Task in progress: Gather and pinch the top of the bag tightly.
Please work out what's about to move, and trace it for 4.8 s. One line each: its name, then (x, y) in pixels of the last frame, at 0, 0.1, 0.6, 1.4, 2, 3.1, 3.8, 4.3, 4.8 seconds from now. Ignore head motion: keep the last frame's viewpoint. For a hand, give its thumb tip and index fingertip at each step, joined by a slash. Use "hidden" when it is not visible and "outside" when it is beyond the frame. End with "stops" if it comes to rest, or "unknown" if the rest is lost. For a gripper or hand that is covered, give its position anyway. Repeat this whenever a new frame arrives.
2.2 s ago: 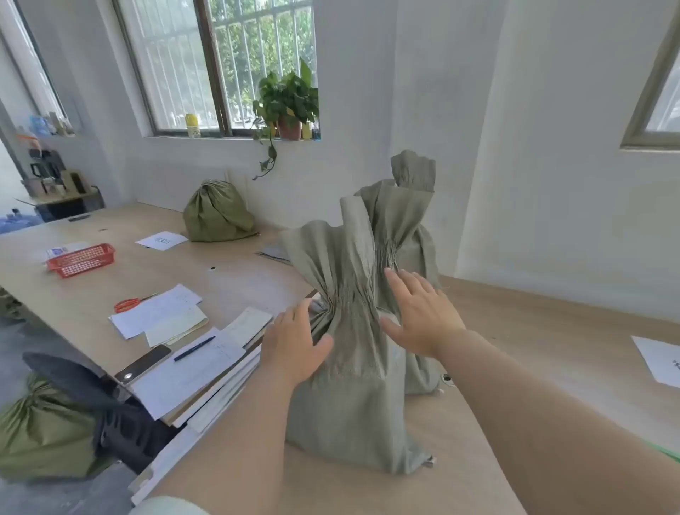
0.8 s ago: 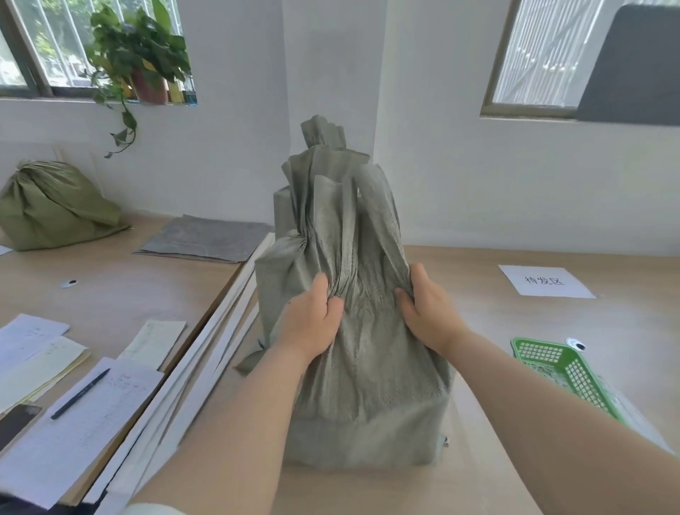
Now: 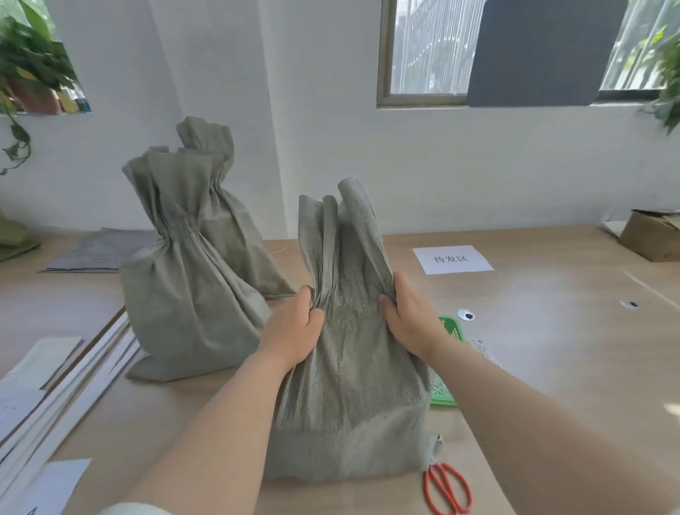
gray-green woven bag: (348, 366) (355, 366) (361, 359) (368, 356) (373, 338) (413, 355) stops
left hand: (314, 307)/(311, 314) (320, 309)/(315, 315) (386, 312)/(377, 274) (382, 325)/(356, 281) (373, 291)/(372, 291) (432, 302)/(420, 311) (419, 295)/(414, 300) (420, 297)/(416, 297) (420, 297)/(421, 303)
right hand: (383, 295)/(393, 298) (388, 295)/(397, 300) (363, 291)/(354, 274) (350, 274)/(358, 256) (352, 248)/(362, 248) (450, 294)/(444, 281) (497, 385)/(493, 379) (503, 397)/(501, 398) (499, 348)/(498, 349)

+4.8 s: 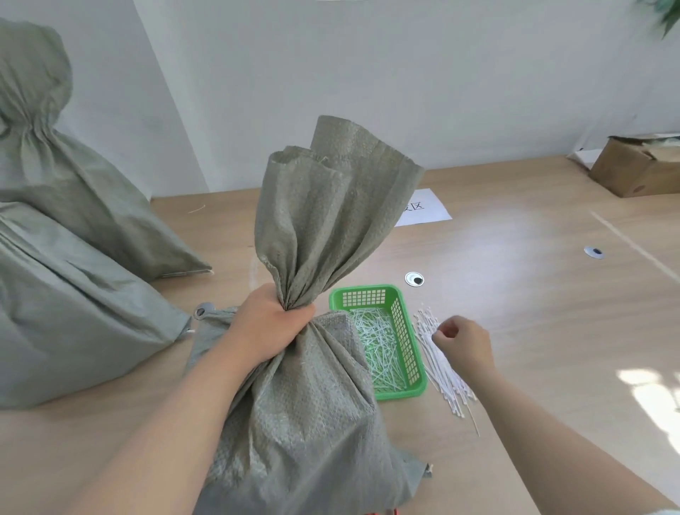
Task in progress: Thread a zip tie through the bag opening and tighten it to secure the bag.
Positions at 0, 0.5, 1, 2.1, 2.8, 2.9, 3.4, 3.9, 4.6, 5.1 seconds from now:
gray-green woven bag: (300, 388) (300, 385) (283, 390) (290, 393) (287, 385) (287, 384) (277, 389) (277, 415) (270, 418) (270, 404)
white zip tie: (433, 332) (394, 313) (332, 282) hidden hidden hidden (279, 325) (265, 355) (273, 339) (288, 325)
left hand: (316, 303)/(316, 313) (305, 297)/(306, 301) (295, 284)/(292, 277) (301, 305)/(283, 314) (311, 325)/(298, 296) (306, 331)/(299, 298) (299, 316)/(288, 307) (288, 314)/(290, 312) (296, 361)/(286, 349) (286, 328)/(280, 323)
right hand: (439, 336)/(438, 338) (350, 253)/(350, 247) (306, 294)/(312, 290) (295, 318)/(300, 323) (313, 318)/(309, 303) (307, 318)/(301, 309) (299, 322)/(296, 326) (241, 381)/(274, 365) (279, 336)/(306, 360) (307, 330)/(294, 328)

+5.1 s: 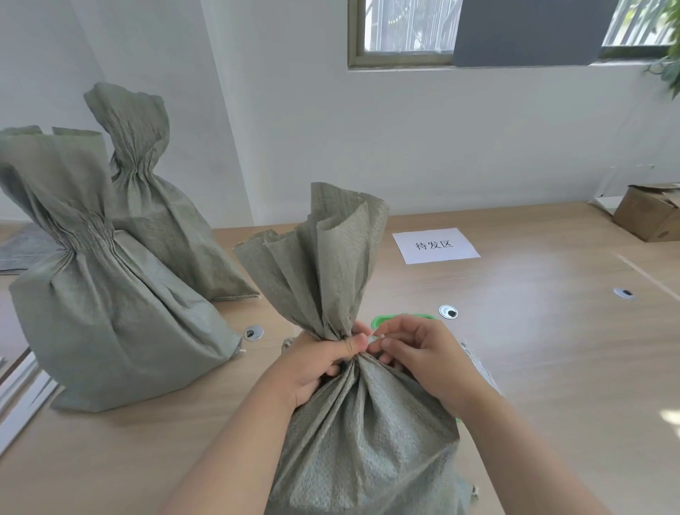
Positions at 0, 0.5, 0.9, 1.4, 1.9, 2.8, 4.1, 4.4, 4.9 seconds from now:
gray-green woven bag: (359, 404) (359, 402) (359, 404) (359, 406) (363, 408) (359, 408) (343, 419) (309, 411) (257, 414)
white zip tie: (371, 339) (368, 332) (368, 335) (371, 339) (373, 340) (363, 349) (344, 363) (308, 358) (250, 373)
left hand: (368, 341)/(367, 335) (372, 335)/(369, 336) (372, 336)/(368, 335) (379, 337)/(370, 337) (376, 343)/(362, 344) (368, 356)/(366, 346) (350, 357)/(347, 350) (319, 347)/(315, 343) (274, 358)/(262, 351)
right hand: (384, 344)/(376, 341) (384, 337)/(373, 337) (385, 339)/(374, 340) (385, 338)/(374, 339) (382, 346)/(384, 355) (374, 349)/(367, 349) (361, 353)/(384, 359) (334, 346)/(355, 351) (286, 358)/(301, 369)

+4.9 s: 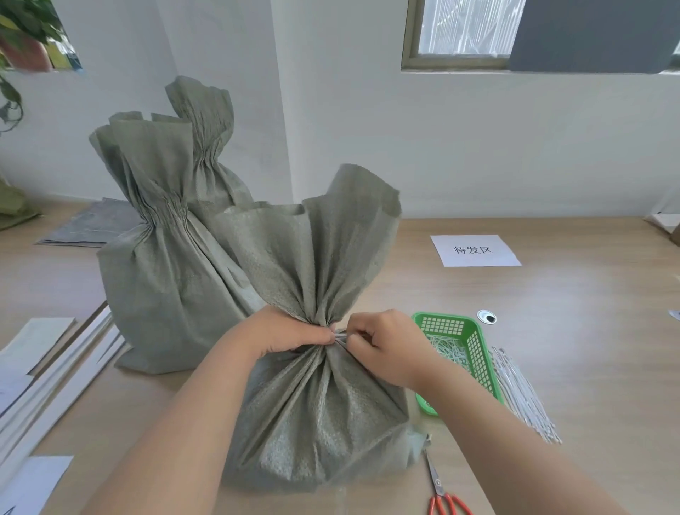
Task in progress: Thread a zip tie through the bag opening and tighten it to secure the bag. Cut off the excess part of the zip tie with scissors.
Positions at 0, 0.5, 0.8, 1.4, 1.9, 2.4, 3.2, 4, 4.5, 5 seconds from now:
gray-green woven bag: (321, 382) (331, 367) (341, 362) (342, 365) (351, 367) (368, 357) (386, 359) (391, 363) stops
white zip tie: (338, 336) (352, 310) stops
red-handled scissors: (442, 496) (442, 496) (442, 496) (438, 497) (472, 476) (494, 329) (467, 337) (472, 343) (466, 350) (471, 356)
left hand: (339, 333)/(326, 326) (339, 309)/(325, 314) (345, 303)/(336, 295) (349, 305)/(342, 293) (360, 309)/(354, 305) (381, 300)/(380, 295) (404, 294)/(400, 289) (419, 301)/(413, 289) stops
right hand: (353, 333)/(365, 345) (407, 344)/(403, 339) (434, 432)/(436, 419) (445, 501)/(448, 501) (465, 481)/(471, 475) (468, 335)/(472, 331) (426, 322)/(426, 341) (435, 326)/(436, 350) (430, 331)/(429, 351) (437, 341)/(440, 363)

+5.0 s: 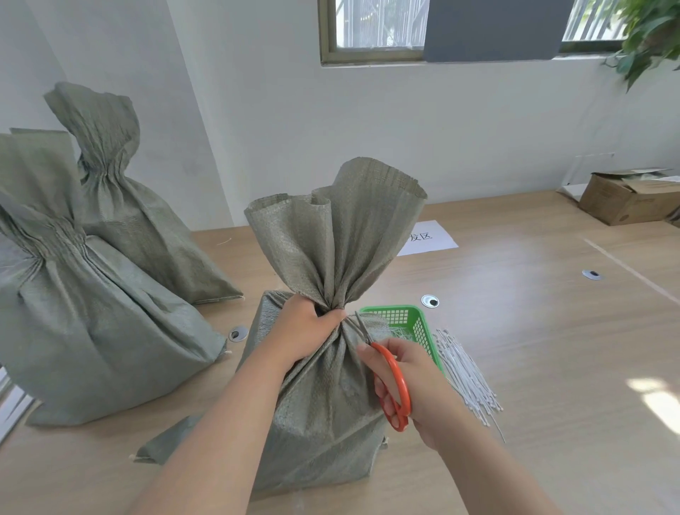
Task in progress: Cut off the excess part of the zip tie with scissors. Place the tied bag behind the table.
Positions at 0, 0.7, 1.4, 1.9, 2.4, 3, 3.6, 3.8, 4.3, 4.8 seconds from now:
gray-green woven bag: (324, 377) (295, 365) (277, 370) (266, 378) (258, 376) (232, 328) (282, 186) (295, 178) (295, 194) (292, 203)
red-handled scissors: (382, 359) (410, 468) (401, 489) stops
left hand: (342, 307)/(340, 293) (297, 304)/(294, 302) (272, 311)/(270, 311) (251, 324)/(240, 338) (214, 509)/(182, 413) (186, 428)/(157, 360) (255, 234)/(226, 196) (270, 217)/(248, 187) (281, 221)/(261, 199) (276, 229)/(258, 209)
right hand: (358, 344)/(366, 365) (412, 482)/(414, 470) (405, 510)/(408, 490) (326, 396)/(333, 357) (304, 416)/(314, 391) (255, 368)/(273, 326) (306, 204)/(320, 183) (314, 193)/(327, 174) (312, 210)/(324, 198) (310, 216)/(321, 201)

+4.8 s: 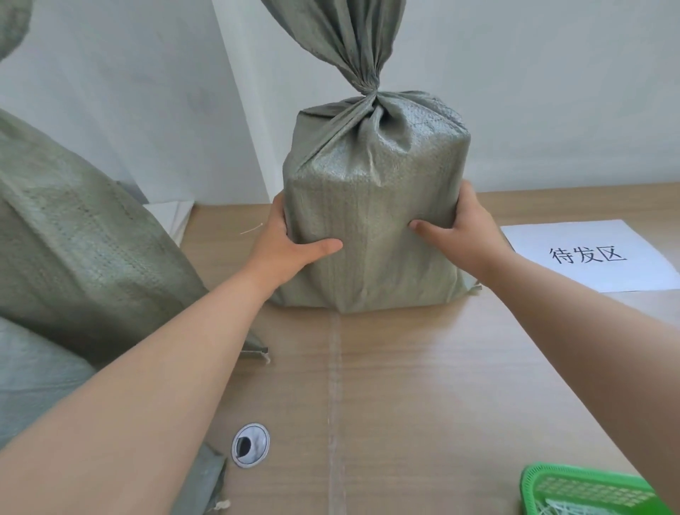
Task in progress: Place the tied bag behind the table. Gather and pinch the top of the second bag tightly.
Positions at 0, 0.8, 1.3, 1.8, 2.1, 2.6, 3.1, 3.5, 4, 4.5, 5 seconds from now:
gray-green woven bag: (374, 181) (369, 194) stops
left hand: (340, 244)/(303, 193) (314, 262)/(260, 189) outside unknown
right hand: (417, 219)/(444, 183) (443, 246)/(497, 155) outside unknown

